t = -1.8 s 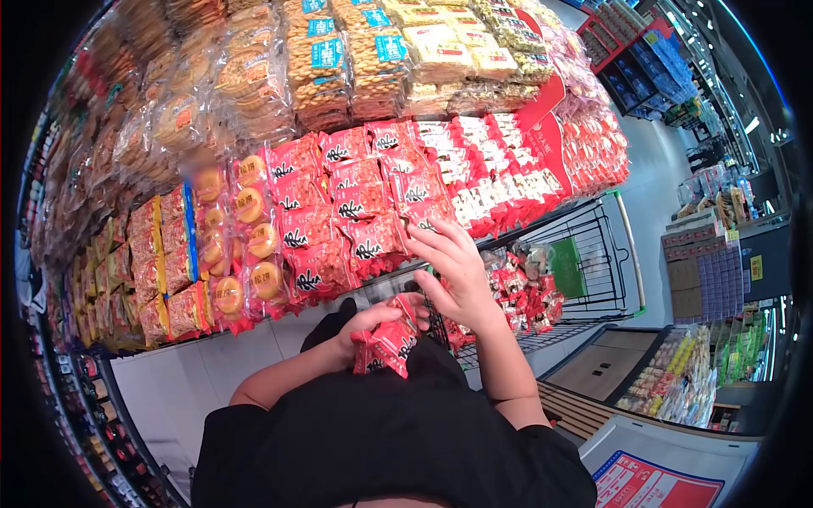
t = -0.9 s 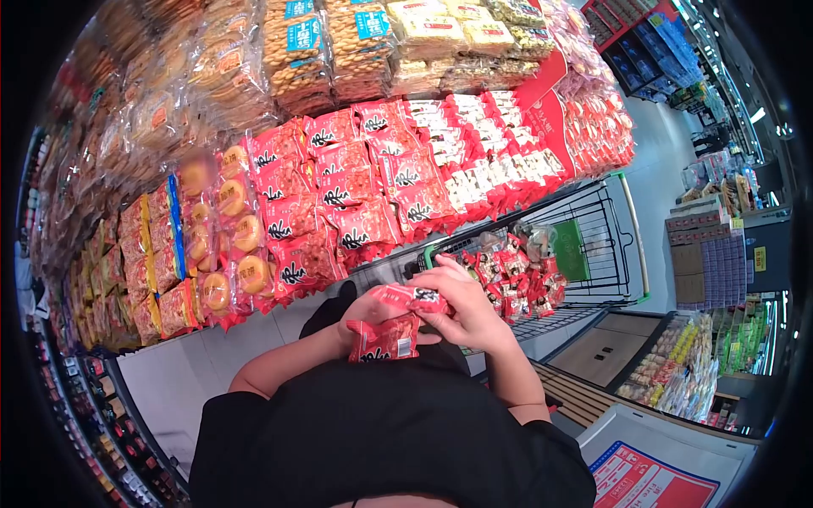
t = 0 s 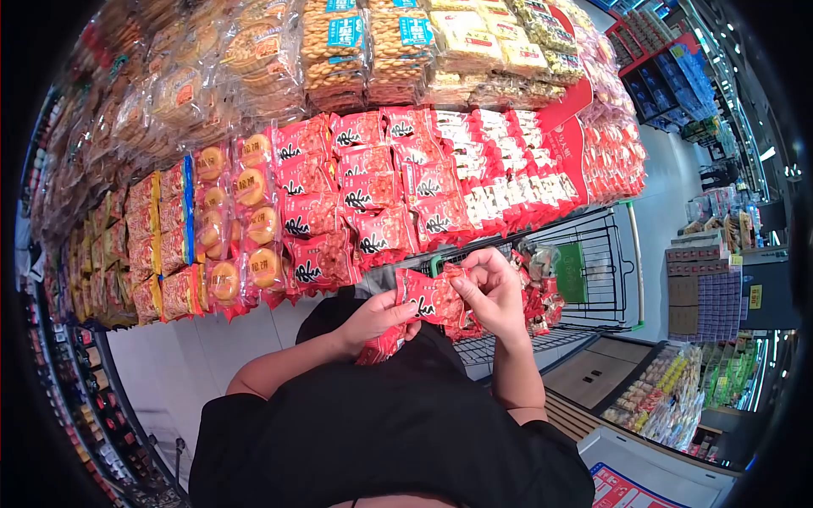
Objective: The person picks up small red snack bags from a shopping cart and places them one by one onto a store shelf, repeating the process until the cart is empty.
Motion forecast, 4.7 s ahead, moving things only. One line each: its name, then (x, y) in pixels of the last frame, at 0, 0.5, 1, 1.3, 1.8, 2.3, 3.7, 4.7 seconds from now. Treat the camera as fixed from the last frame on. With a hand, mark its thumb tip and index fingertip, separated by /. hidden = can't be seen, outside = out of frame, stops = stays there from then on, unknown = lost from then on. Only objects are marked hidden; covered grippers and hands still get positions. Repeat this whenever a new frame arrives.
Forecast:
small red snack bag: (432, 298) (417, 298) (425, 151) (402, 126) (398, 123) (405, 121) stops
small red snack bag: (382, 344) (382, 348) (379, 346) (365, 342) (367, 342) (379, 330) (427, 300) (406, 144)
left hand: (415, 304)/(426, 308) (418, 308)/(427, 309) (402, 315)/(427, 308) (380, 310)/(410, 306) (374, 306)/(415, 307) (375, 274)/(425, 284) (409, 295)/(431, 294) (408, 325)/(431, 313)
right hand: (455, 279)/(465, 266) (436, 324)/(439, 306) (442, 163)/(437, 132) (418, 144)/(408, 112) (413, 141)/(399, 128) (421, 298)/(418, 271) (437, 323)/(457, 291) (422, 159)/(419, 147)

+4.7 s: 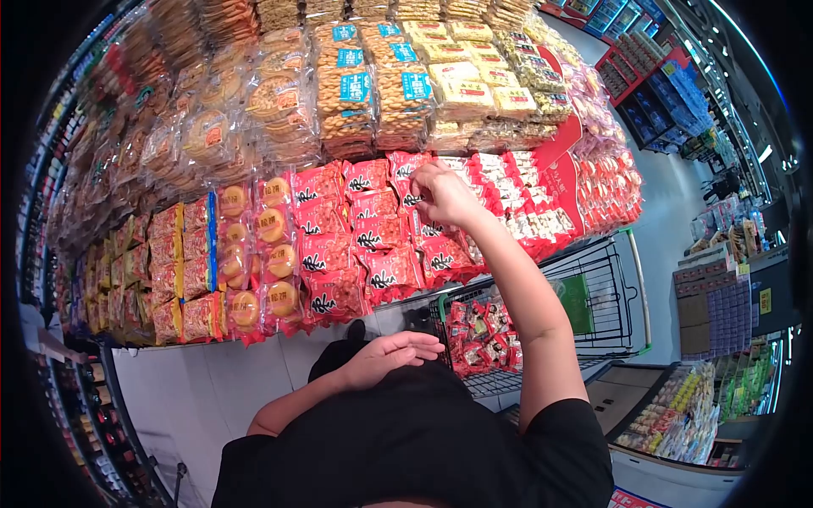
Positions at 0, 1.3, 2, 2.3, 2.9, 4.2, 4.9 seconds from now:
small red snack bag: hidden hidden hidden hidden (488, 346) (484, 306) (433, 343)
small red snack bag: hidden hidden hidden hidden (493, 329) (439, 370) (410, 371)
left hand: (415, 351)/(436, 341) (461, 348)/(465, 339) (458, 348)/(459, 342) (458, 349)/(460, 343) (483, 334)/(484, 322) (402, 359)/(446, 351) (406, 351)/(440, 344)
right hand: (426, 203)/(423, 192) (464, 367)/(467, 365) (443, 340)/(461, 338) (442, 344)/(449, 341) (489, 349)/(496, 335) (498, 325)/(513, 284) (437, 354)/(457, 326)

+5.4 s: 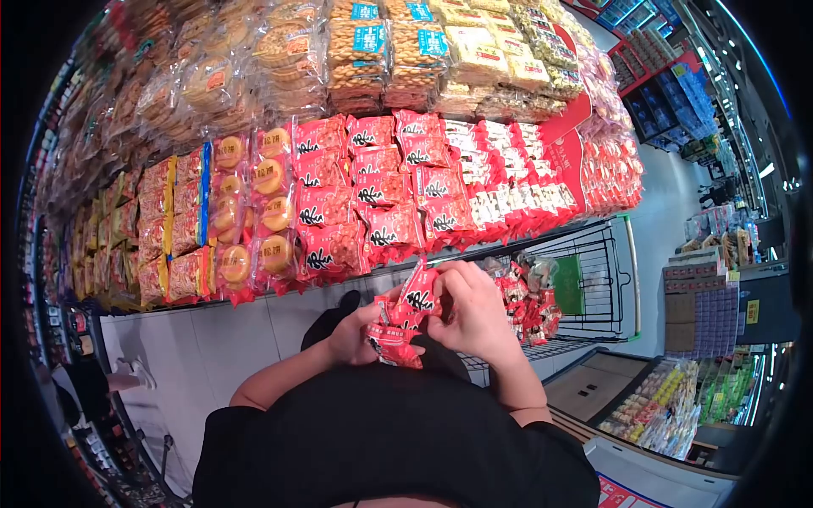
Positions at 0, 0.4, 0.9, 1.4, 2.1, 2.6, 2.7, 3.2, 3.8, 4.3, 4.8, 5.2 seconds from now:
small red snack bag: (414, 298) (434, 188) (430, 185) (434, 182) (434, 182) (434, 182) (434, 182) (434, 182) (434, 182) (434, 182) hidden hidden
small red snack bag: (393, 334) (419, 336) (414, 337) (406, 308) (458, 225) (442, 214) stops
small red snack bag: (400, 354) (399, 360) (406, 364) (414, 351) (417, 346) (408, 337) (409, 332) (402, 297) (419, 299) (395, 298) (368, 140) (362, 127)
left hand: (383, 306)/(418, 286) (401, 321)/(436, 316) (407, 362)/(428, 316) (409, 348)/(407, 275) (424, 353)/(439, 293) (417, 336)/(432, 295) (416, 326)/(428, 292) (382, 277)/(398, 249) (415, 316)/(422, 272) (385, 293)/(400, 271) (392, 341)/(417, 322) (379, 335)/(404, 319)
right hand: (440, 312)/(447, 289) (462, 202)/(455, 183) (455, 200)/(451, 182) (434, 322)/(434, 288) (474, 214)/(487, 197) (448, 230)/(459, 212) (445, 241)/(452, 222) (403, 339)/(419, 305) (433, 302)/(436, 277) (425, 310)/(417, 292) (386, 155)/(387, 125) (376, 136)/(374, 126)

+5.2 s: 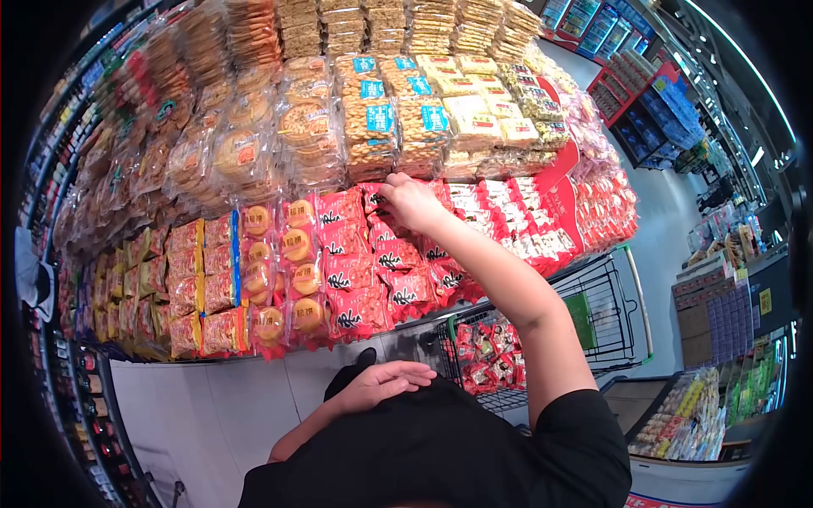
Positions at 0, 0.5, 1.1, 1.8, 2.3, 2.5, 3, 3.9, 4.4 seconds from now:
left hand: (407, 382)/(428, 367) (418, 382)/(438, 376) (434, 360)/(449, 361) (474, 357)/(473, 358) (474, 355)/(476, 332) (471, 357)/(473, 332) (473, 353)/(477, 335) (458, 360)/(462, 347) (465, 365)/(465, 363)
right hand: (390, 206)/(388, 197) (424, 221)/(427, 207) (527, 389)/(533, 384) (528, 392)/(530, 390) stops

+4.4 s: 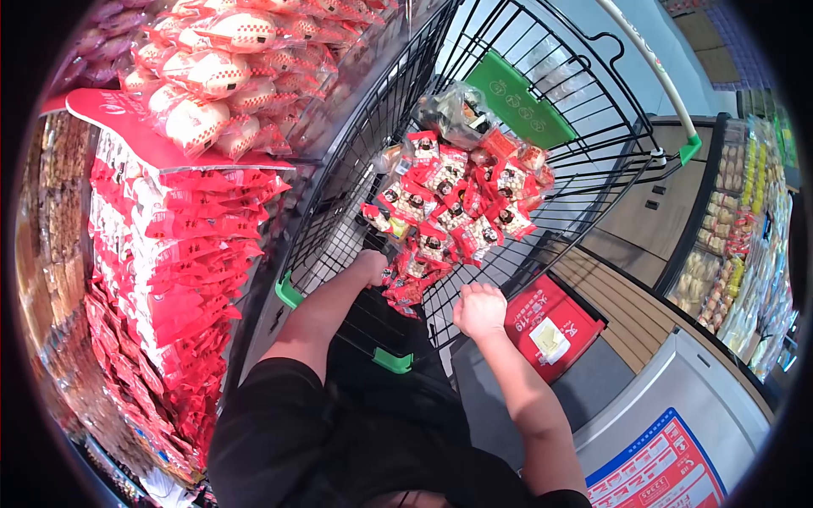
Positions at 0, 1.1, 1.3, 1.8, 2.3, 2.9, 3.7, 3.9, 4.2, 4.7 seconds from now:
small red snack bag: hidden hidden hidden hidden (380, 282) (261, 424) (171, 483) (164, 486) (104, 423) (117, 396)
small red snack bag: hidden hidden hidden hidden hidden hidden (184, 496) (190, 493) (206, 485) (207, 488)
pair of small red snack bags: hidden hidden hidden hidden (374, 310) (286, 439) (210, 507) (217, 505) (235, 497) (234, 498)
left hand: (375, 282)/(377, 276) (401, 322)/(403, 303) (404, 319)/(405, 302) (404, 313)/(401, 297) (383, 296)/(379, 276) (252, 421)/(262, 396) (195, 497)/(179, 482) (203, 497)/(184, 478) (213, 486)/(209, 473) (212, 486)/(217, 481)
right hand: (463, 303)/(468, 298) (461, 302)/(466, 296) (462, 302)/(467, 296) (461, 303)/(466, 295) (459, 305)/(466, 294) (289, 456)/(267, 419) (188, 494)/(159, 465) (173, 491)/(145, 465) (113, 425)/(85, 404) (117, 392)/(105, 381)

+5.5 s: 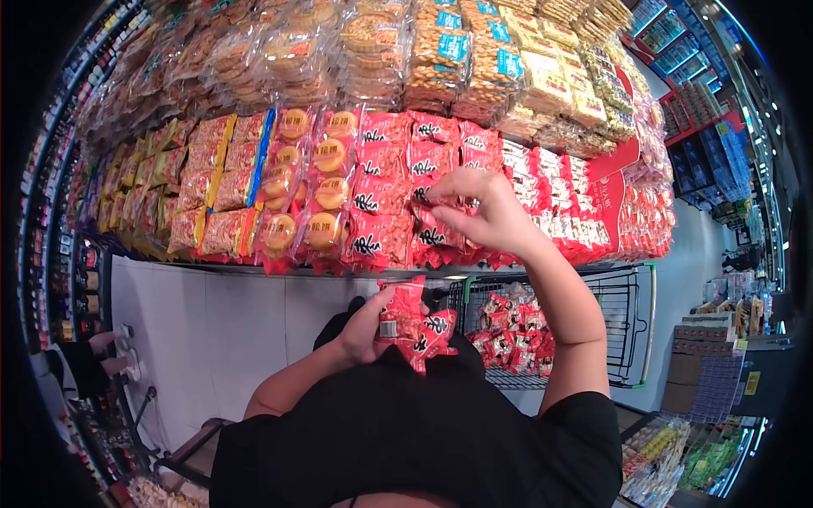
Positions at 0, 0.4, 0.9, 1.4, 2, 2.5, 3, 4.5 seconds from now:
small red snack bag: (400, 311) (417, 307) (434, 309) (446, 187) (434, 191) (444, 185) stops
pair of small red snack bags: (431, 338) (432, 349) (437, 356) (441, 350) (434, 343) (413, 295) (432, 305) (424, 315)
left hand: (389, 286)/(418, 301) (402, 288)/(431, 292) (420, 309)/(439, 306) (439, 344)/(443, 323) (427, 341)/(430, 320) (397, 304)/(386, 277) (418, 309)/(415, 272) (426, 322)/(434, 316)
right hand: (441, 217)/(436, 200) (428, 328)/(421, 280) (430, 325)/(442, 307) (473, 204)/(464, 176) (448, 206)/(448, 201) (443, 303)/(442, 265) (445, 303)/(442, 282) (416, 323)/(437, 280)

